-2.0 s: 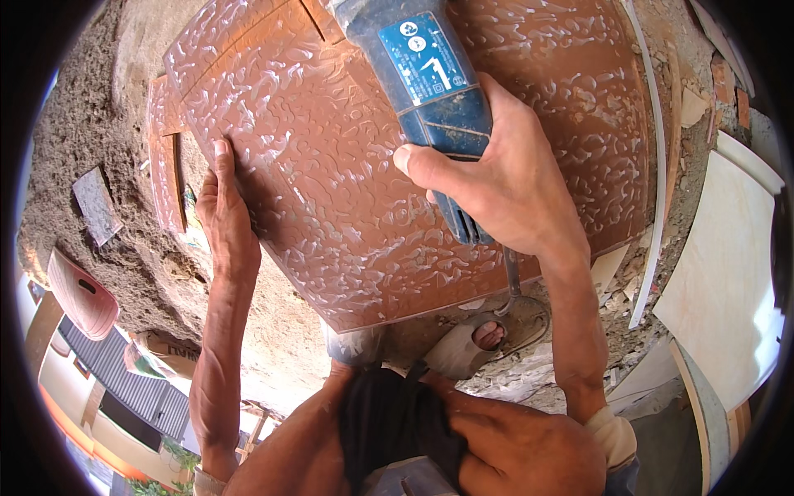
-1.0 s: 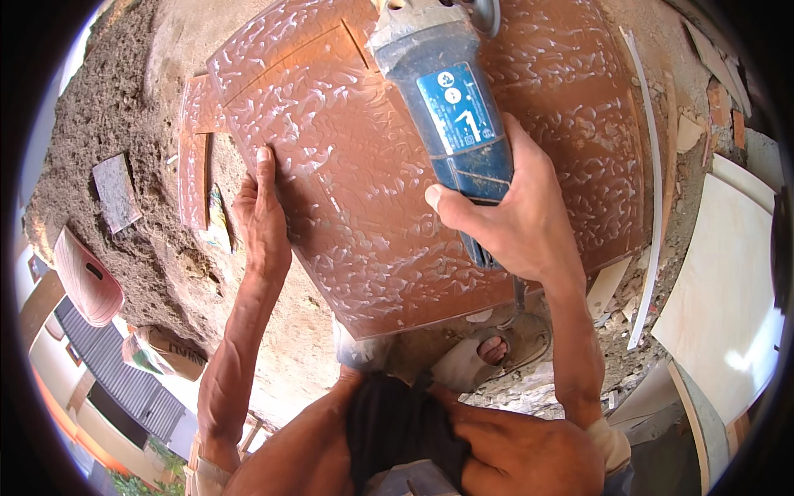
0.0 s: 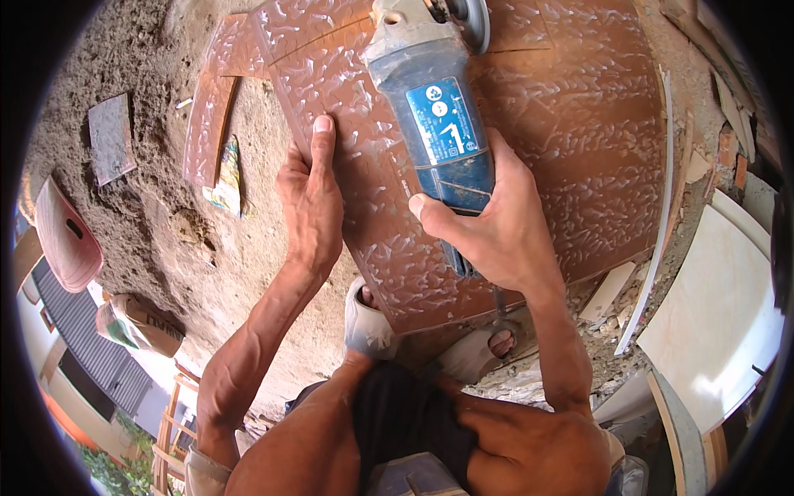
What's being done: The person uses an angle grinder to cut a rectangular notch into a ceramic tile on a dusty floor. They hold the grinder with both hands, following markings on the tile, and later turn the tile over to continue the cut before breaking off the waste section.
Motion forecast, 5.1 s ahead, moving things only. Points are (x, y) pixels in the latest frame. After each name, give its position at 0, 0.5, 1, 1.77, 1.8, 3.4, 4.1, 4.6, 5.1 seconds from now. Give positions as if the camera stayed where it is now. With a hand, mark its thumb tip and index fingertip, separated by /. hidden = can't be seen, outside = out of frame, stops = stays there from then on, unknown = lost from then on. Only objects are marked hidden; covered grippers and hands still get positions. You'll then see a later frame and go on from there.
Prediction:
blue angle grinder: (437, 114) (433, 117) (431, 114) (430, 116) (430, 116) (675, 226) (597, 178) (581, 158) (578, 159)
large ceramic tile, brown back and white face: (484, 122) (482, 121) (484, 120) (484, 122) (484, 122) (470, 112) (467, 101) (460, 107) (460, 115)
left hand: (327, 120)/(342, 140) (325, 119)/(342, 138) (323, 117)/(341, 132) (326, 119)/(342, 139) (325, 119)/(342, 139) (297, 37)/(279, 45) (283, 31)/(291, 26) outside outside
right hand: (418, 202)/(448, 159) (418, 207)/(445, 166) (420, 195)/(443, 162) (417, 199)/(443, 168) (417, 200)/(443, 169) (624, 306)/(643, 256) (576, 261)/(590, 201) (558, 237)/(571, 194) (553, 230)/(566, 195)

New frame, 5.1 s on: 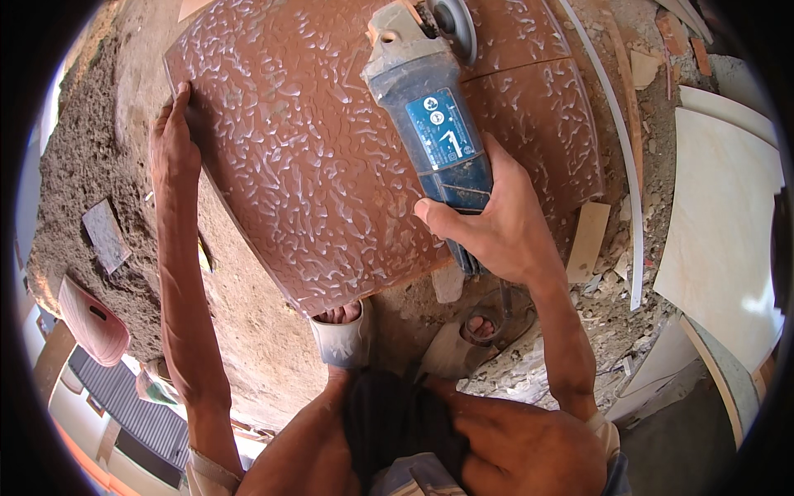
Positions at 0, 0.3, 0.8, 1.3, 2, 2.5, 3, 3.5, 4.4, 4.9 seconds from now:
blue angle grinder: (433, 122) (433, 121) (435, 126) (438, 135) (436, 127) (433, 106) (431, 104) (435, 111) (467, 20) (458, 26)
large ceramic tile, brown back and white face: (366, 124) (365, 124) (366, 126) (366, 129) (365, 120) (367, 107) (370, 104) (364, 109) (368, 121) (364, 125)
right hand: (421, 208)/(447, 163) (421, 207)/(445, 166) (424, 210)/(446, 170) (428, 219)/(448, 176) (425, 209)/(447, 165) (423, 191)/(443, 155) (424, 186)/(443, 153) (426, 206)/(452, 152) (457, 95)/(475, 73) (454, 100)/(468, 79)

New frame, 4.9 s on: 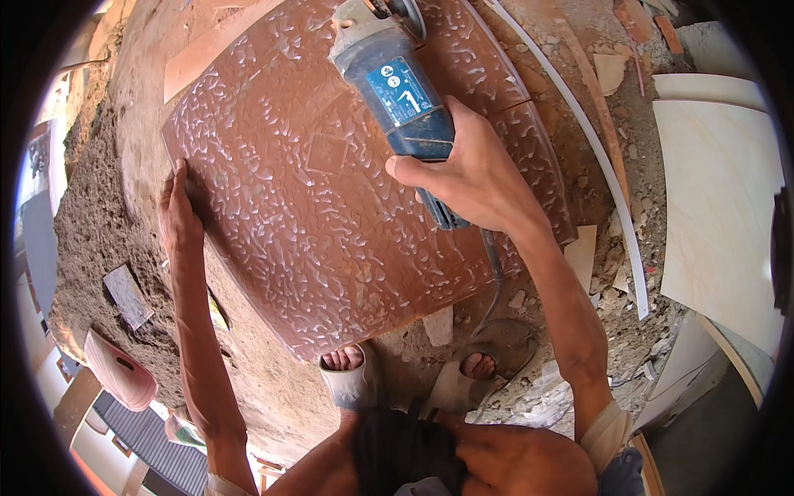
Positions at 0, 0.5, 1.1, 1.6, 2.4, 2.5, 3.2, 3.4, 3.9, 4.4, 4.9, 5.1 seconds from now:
blue angle grinder: (393, 92) (395, 92) (397, 93) (400, 94) (410, 104) (636, 494) outside outside (566, 436) (625, 363) (607, 354) (602, 348)
large ceramic tile, brown back and white face: (350, 182) (349, 181) (349, 180) (349, 179) (350, 174) (353, 166) (346, 156) stops
left hand: (180, 167)/(190, 162) (181, 167)/(189, 162) (181, 165)/(188, 160) (181, 163)/(188, 159) (203, 166)/(213, 163) (213, 159)/(214, 156) (467, 398)/(487, 301) (459, 391)/(473, 328) (496, 381)/(506, 345) (318, 328)/(335, 322) (301, 312)/(313, 298) (315, 301)/(322, 287)
right hand: (397, 170)/(416, 139) (398, 171)/(416, 140) (401, 171)/(420, 146) (401, 170)/(419, 146) (434, 243)/(453, 152) (501, 291)/(525, 184) (476, 405)/(512, 347) (453, 414)/(494, 358) (483, 403)/(531, 355) (589, 358)/(618, 355) (580, 356)/(605, 352) (580, 353)/(605, 353)

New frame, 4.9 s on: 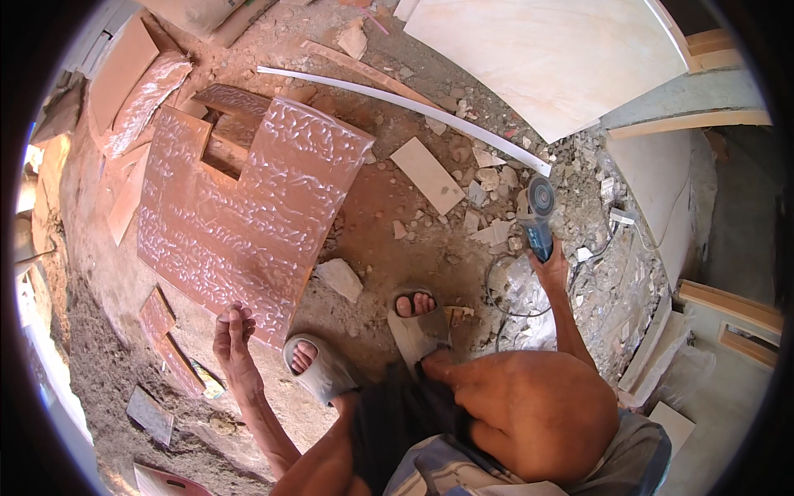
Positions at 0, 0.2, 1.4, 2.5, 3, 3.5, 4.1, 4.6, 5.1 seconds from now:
blue angle grinder: (538, 226) (531, 226) (534, 230) (493, 265) stops
large ceramic tile, brown back and white face: (242, 217) (242, 217) (242, 217) (242, 212) (233, 222) (71, 250) (64, 288) (64, 311) (83, 294)
L-shaped tile offcut: (236, 107) (236, 107) (236, 107) (236, 107) (236, 107) (236, 107) (270, 74) (304, 52) (304, 52)
left hand: (232, 312)/(241, 306) (236, 298)/(243, 294) (201, 158)/(194, 147) (301, 293)/(275, 270) (294, 307)/(271, 287) (98, 387)/(91, 380) unknown
right hand: (531, 252)/(551, 232) (531, 250)/(552, 233) (529, 255)/(553, 236) (374, 121)/(372, 129) (358, 132)/(358, 136) unknown

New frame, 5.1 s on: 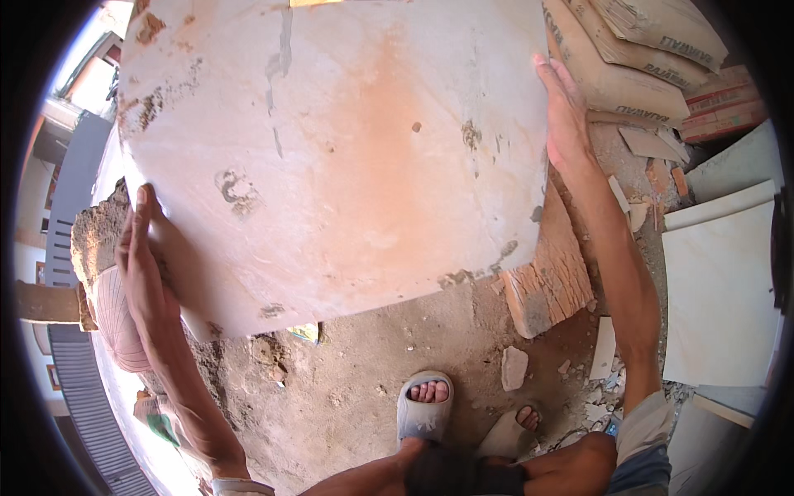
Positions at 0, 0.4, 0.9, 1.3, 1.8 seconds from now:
large ceramic tile, brown back and white face: (347, 161) (491, 258) (511, 261) (531, 261) (550, 282)
left hand: (136, 201)/(146, 185) (377, 284)/(387, 288) (411, 289)/(418, 293) (407, 284)/(410, 288) (350, 291)/(338, 271)
right hand: (534, 56)/(524, 62) (591, 179)/(589, 189) (592, 190)/(593, 196) (597, 193)/(599, 195) (548, 419)/(550, 414)

